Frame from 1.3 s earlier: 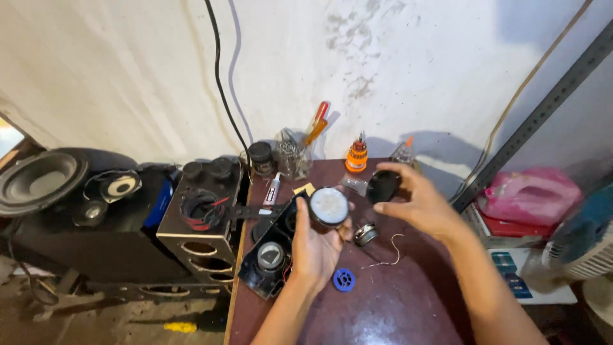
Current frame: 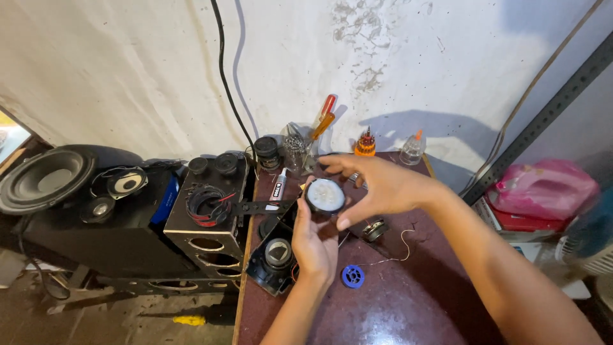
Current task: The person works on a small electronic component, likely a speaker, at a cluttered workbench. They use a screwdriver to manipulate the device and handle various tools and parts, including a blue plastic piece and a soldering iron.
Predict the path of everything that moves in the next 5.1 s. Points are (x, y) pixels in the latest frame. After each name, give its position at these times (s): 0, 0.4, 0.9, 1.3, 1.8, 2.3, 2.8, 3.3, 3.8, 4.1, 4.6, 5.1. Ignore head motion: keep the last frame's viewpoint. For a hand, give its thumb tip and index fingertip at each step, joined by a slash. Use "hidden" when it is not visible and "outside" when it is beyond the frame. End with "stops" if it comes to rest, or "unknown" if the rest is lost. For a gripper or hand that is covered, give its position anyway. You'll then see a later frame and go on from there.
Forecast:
round black tin of white flux paste: (325, 197) (334, 182) (327, 156) (326, 158) (332, 160) stops
soldering iron with blue and black handle: hidden hidden (407, 184) (407, 184) (415, 185) (421, 186) (424, 173) (377, 149) (366, 156) (367, 157) (367, 155) (404, 144)
left hand: (297, 200)/(315, 181) (296, 202)/(308, 182) (371, 233)/(384, 231) (370, 231)/(379, 228) (347, 226)/(365, 219) (334, 218)/(355, 220) (347, 218)/(365, 230) (375, 233)/(373, 240) (375, 232)/(375, 239) (375, 233)/(374, 240) (357, 223)/(373, 236) (337, 208)/(351, 214)
right hand: (338, 227)/(325, 160) (334, 206)/(328, 164) (335, 169)/(337, 144) (335, 170)/(340, 136) (335, 155)/(346, 126) (417, 203)/(432, 191) (429, 184)/(428, 180) (393, 159)/(399, 154) (383, 160)/(384, 156) (386, 162)/(387, 159) (386, 159)/(386, 156) (422, 159)/(421, 145)

